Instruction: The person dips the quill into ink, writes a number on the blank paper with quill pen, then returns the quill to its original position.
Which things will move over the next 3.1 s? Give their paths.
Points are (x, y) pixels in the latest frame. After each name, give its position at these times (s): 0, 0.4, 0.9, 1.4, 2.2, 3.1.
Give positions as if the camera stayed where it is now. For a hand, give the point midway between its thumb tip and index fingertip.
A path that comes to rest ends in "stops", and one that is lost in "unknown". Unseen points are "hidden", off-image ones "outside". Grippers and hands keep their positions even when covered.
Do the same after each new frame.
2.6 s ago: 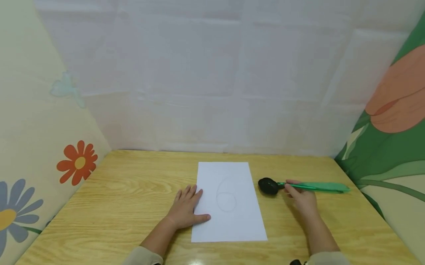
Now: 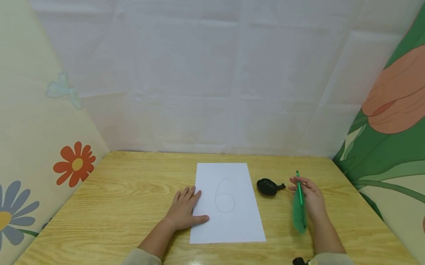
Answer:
green feather quill pen: (300, 201) (299, 205) (295, 209) stops
right hand: (288, 179) (285, 183) (282, 185) (279, 190) stops

